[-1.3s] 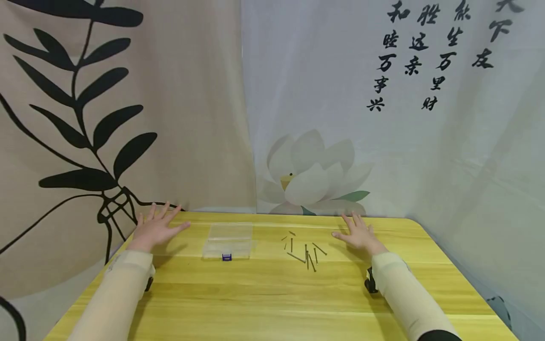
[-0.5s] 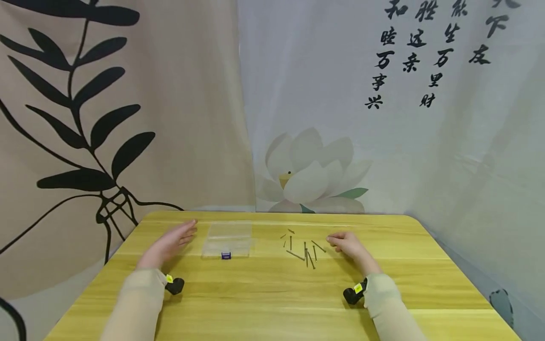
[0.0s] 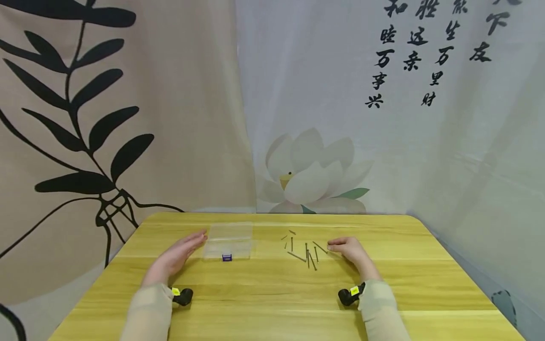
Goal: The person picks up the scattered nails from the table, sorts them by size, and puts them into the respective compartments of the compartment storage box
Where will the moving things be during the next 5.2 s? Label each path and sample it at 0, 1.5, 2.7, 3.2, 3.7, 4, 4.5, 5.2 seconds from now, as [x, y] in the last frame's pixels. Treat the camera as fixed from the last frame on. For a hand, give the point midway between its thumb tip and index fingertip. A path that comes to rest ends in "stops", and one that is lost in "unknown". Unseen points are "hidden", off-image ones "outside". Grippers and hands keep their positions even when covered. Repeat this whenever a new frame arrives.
long metal nail: [320, 247] [317, 246] [320, 243] [315, 231] [314, 230] [309, 227] [293, 224] [267, 226]
left hand: [199, 234] [209, 240] stops
right hand: [323, 245] [319, 249] [324, 244] [318, 232] [317, 231] [312, 228] [296, 224] [271, 225]

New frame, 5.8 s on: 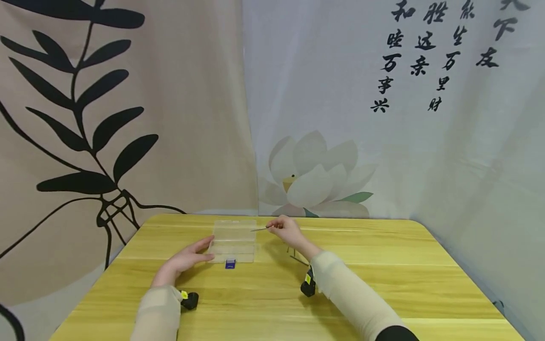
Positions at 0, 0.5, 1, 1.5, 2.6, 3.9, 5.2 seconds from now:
long metal nail: [260, 229] [250, 232] [245, 238] [245, 245] [243, 250] stops
right hand: [263, 228] [253, 231] [248, 235] [244, 241] [280, 228] [313, 247] [315, 253]

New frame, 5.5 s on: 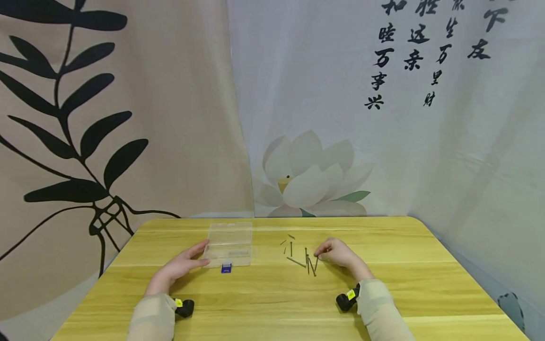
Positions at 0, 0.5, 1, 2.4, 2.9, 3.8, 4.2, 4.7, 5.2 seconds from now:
long metal nail: [316, 264] [315, 264] [317, 258] [316, 233] [298, 230] [267, 231] [254, 233] [244, 240] [242, 246]
right hand: [313, 255] [317, 257] [320, 254] [318, 233] [302, 230] [271, 230] [257, 231] [247, 238] [243, 243]

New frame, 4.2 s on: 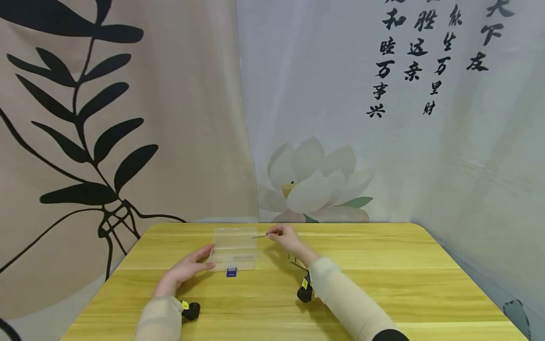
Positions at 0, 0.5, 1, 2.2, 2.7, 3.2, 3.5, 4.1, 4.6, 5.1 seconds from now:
long metal nail: [260, 236] [249, 243] [248, 250] [245, 255] [245, 255] [245, 255] [245, 255] hidden hidden hidden
right hand: [263, 234] [253, 241] [248, 246] [294, 243] [308, 252] [308, 258] [309, 259] [309, 258] [311, 253] [312, 254]

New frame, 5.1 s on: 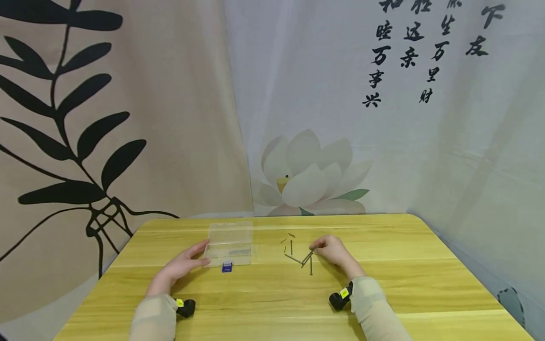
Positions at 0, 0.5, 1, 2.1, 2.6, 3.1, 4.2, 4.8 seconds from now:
long metal nail: [307, 256] [305, 254] [304, 252] [302, 234] [285, 229] [264, 226] [239, 243] [241, 248]
right hand: [307, 249] [308, 250] [308, 248] [305, 233] [288, 229] [267, 226] [241, 241] [258, 235]

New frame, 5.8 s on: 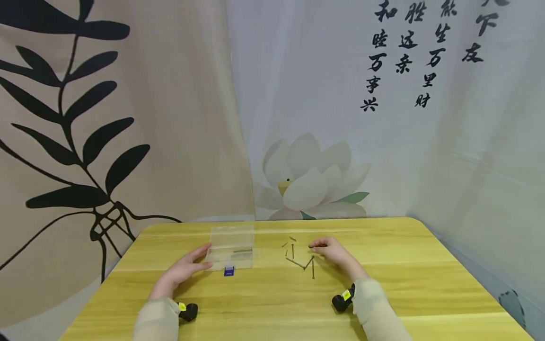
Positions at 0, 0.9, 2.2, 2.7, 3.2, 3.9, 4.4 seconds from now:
long metal nail: [309, 263] [309, 261] [311, 262] [312, 246] [312, 234] [295, 236] [266, 233]
right hand: [306, 246] [308, 254] [313, 255] [315, 240] [317, 231] [298, 232] [268, 229]

